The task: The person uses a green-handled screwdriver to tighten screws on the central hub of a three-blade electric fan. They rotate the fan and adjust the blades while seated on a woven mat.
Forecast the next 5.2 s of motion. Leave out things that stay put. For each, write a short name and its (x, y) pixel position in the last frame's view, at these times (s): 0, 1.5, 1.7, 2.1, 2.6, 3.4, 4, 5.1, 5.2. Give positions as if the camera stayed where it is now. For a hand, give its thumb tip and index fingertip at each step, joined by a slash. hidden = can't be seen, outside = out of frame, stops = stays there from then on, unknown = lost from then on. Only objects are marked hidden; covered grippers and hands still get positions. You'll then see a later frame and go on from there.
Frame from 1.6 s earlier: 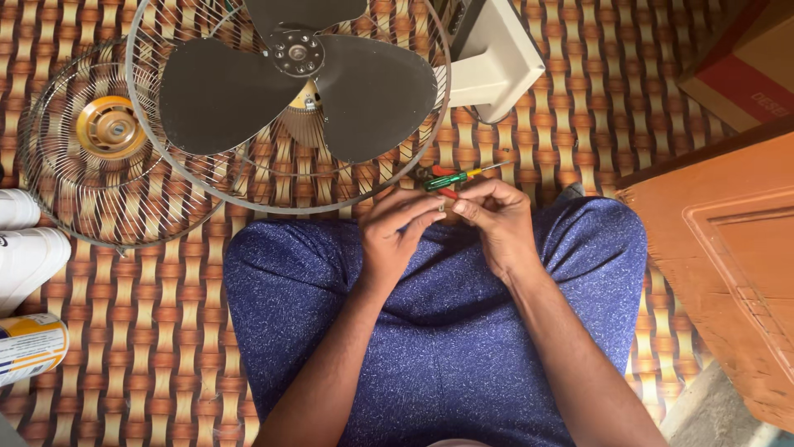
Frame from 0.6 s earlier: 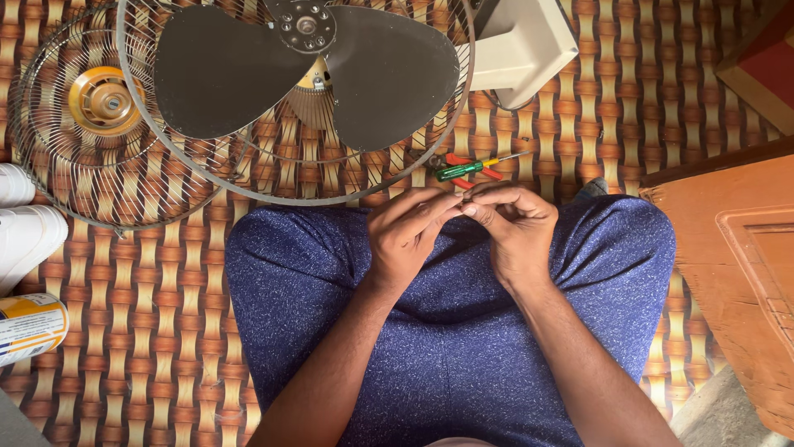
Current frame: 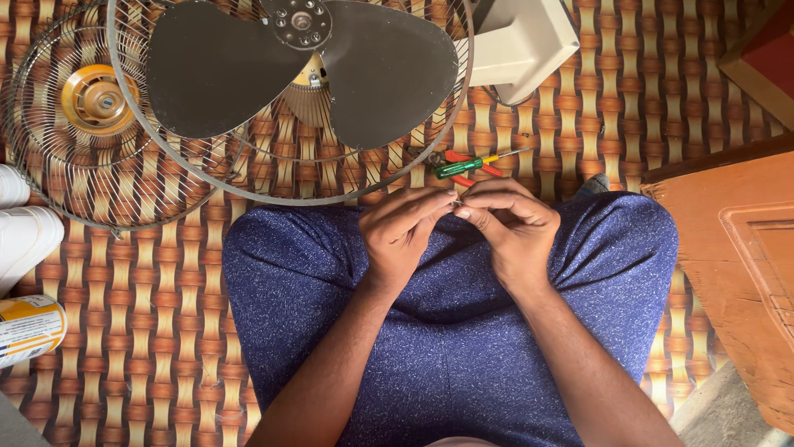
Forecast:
three-blade electric fan: (301, 27) (301, 27) (301, 27) (301, 27) (301, 27) (312, 27) (323, 27) (386, 83) (382, 80)
left hand: (447, 202)/(450, 189) (468, 222)/(472, 210) (471, 222)/(475, 212) (469, 219)/(475, 203) (424, 200)/(430, 182) (221, 158)/(181, 141) (189, 171)/(148, 161) (243, 169)/(182, 146) (243, 168)/(184, 145)
right hand: (461, 210)/(467, 201) (548, 110)/(554, 103) (541, 109)/(560, 106) (562, 88)/(567, 84) (494, 147)/(495, 140) (384, 191)/(379, 166) (428, 145)/(489, 88) (539, 135)/(546, 85) (533, 127)/(541, 76)

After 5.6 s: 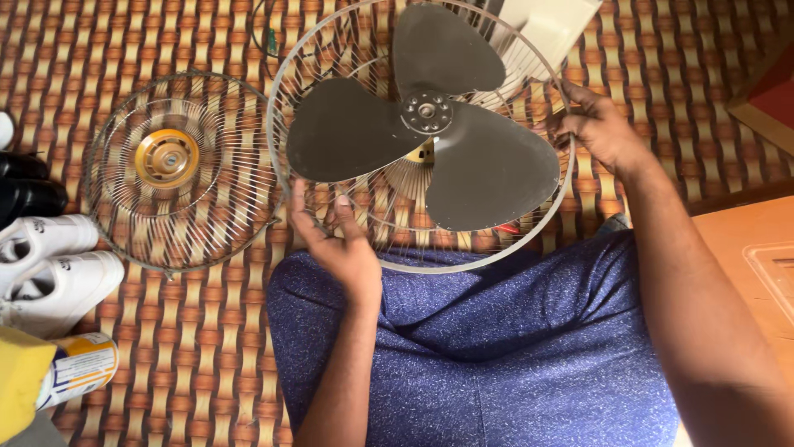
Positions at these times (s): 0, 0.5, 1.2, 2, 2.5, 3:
three-blade electric fan: (427, 112) (430, 112) (431, 115) (442, 113) (447, 113) (448, 112)
green-handled screwdriver: hidden hidden (577, 186) (526, 137) (461, 145) (441, 151)
left hand: (341, 200)/(298, 182) (352, 199)/(306, 179) (350, 201)/(311, 178) (347, 196)/(311, 170) (342, 192)/(308, 158) (318, 191)/(300, 145)
right hand: (559, 126)/(555, 80) (550, 154)/(559, 145) (577, 186)/(593, 171) (526, 125)/(525, 112) (452, 143)/(474, 130) (446, 138)/(476, 113)

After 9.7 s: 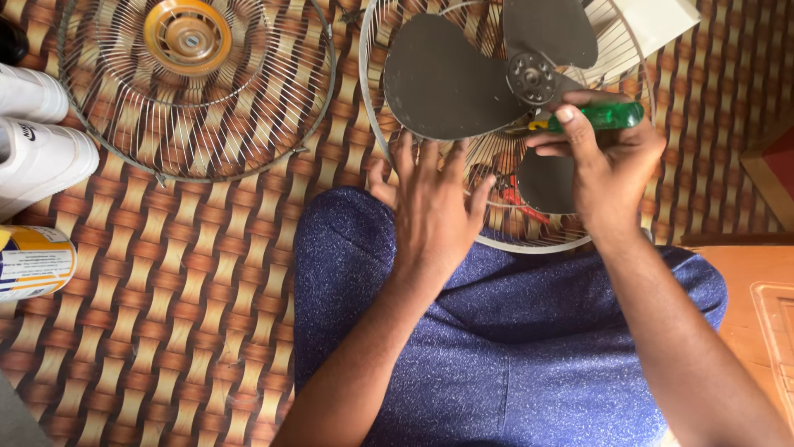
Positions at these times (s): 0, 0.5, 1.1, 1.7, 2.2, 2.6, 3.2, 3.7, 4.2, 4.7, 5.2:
green-handled screwdriver: (573, 119) (567, 124) (551, 81) (571, 65) (542, 50) (533, 62) (528, 68) (519, 79) (521, 70) (534, 88) (548, 89)
left hand: (490, 179)/(460, 135) (488, 179)/(463, 152) (490, 190)/(468, 162) (494, 187)/(473, 161) (503, 77)/(506, 57) (531, 74)/(537, 46) (459, 74)/(428, 79) (471, 135)/(456, 134) (466, 136)/(463, 130) (471, 138)/(468, 133) (474, 145)/(470, 137)
right hand: (566, 110)/(567, 98) (554, 116)/(565, 109) (552, 82)/(573, 65) (571, 64)/(592, 42) (533, 69)/(555, 41) (533, 35)/(561, 48) (531, 53)/(576, 69) (518, 70)/(560, 65) (526, 79)/(570, 63) (570, 85)/(590, 83) (552, 79)/(568, 85)

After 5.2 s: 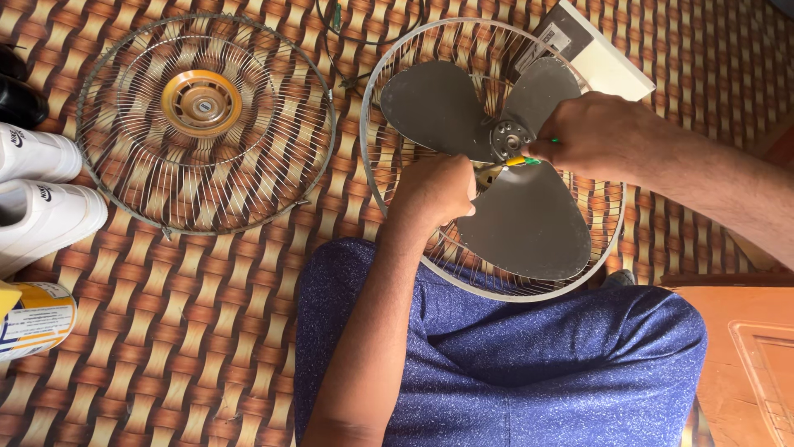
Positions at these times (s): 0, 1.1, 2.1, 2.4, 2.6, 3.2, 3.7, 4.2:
green-handled screwdriver: (527, 160) (526, 160) (525, 159) (523, 158) (515, 162) (504, 161) (500, 163) (506, 157)
left hand: (464, 209)/(461, 202) (478, 163)/(479, 139) (468, 160)/(473, 153) (468, 160)/(473, 153) (470, 156)/(471, 156) (467, 152)/(472, 152) stops
right hand: (529, 153)/(545, 156) (527, 149)/(551, 157) (528, 147)/(553, 158) (520, 148)/(547, 156) (511, 157)/(550, 159) (555, 146)/(556, 156) (546, 157)/(567, 153) (542, 146)/(524, 135)

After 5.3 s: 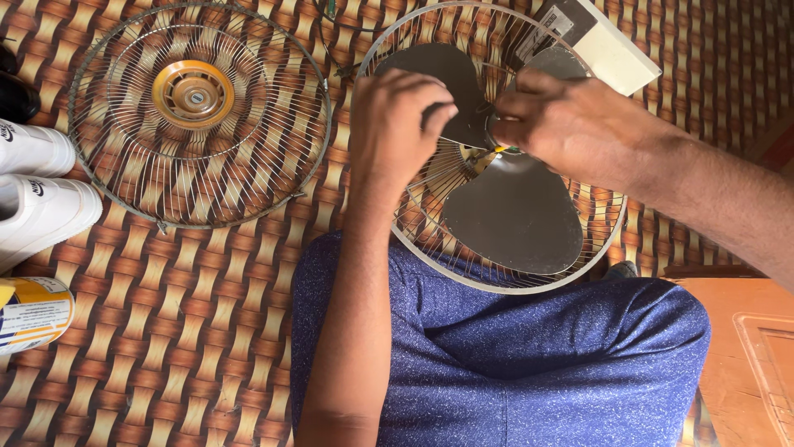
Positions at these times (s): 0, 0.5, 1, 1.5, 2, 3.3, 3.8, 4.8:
green-handled screwdriver: (506, 149) (505, 146) (510, 143) (518, 134) (510, 130) (505, 137) (512, 135) (505, 136)
left hand: (453, 105)/(446, 99) (467, 109)/(466, 89) (500, 146)/(500, 130) (506, 148)/(502, 130) (495, 139)/(505, 118) (501, 145)/(503, 134) (498, 140)/(509, 123) (498, 145)/(504, 126)
right hand: (535, 147)/(504, 128) (519, 137)/(511, 115) (520, 157)/(496, 128) (517, 142)/(531, 103) (513, 156)/(535, 106) (523, 145)/(515, 124) (529, 137)/(527, 115) (530, 139)/(510, 136)

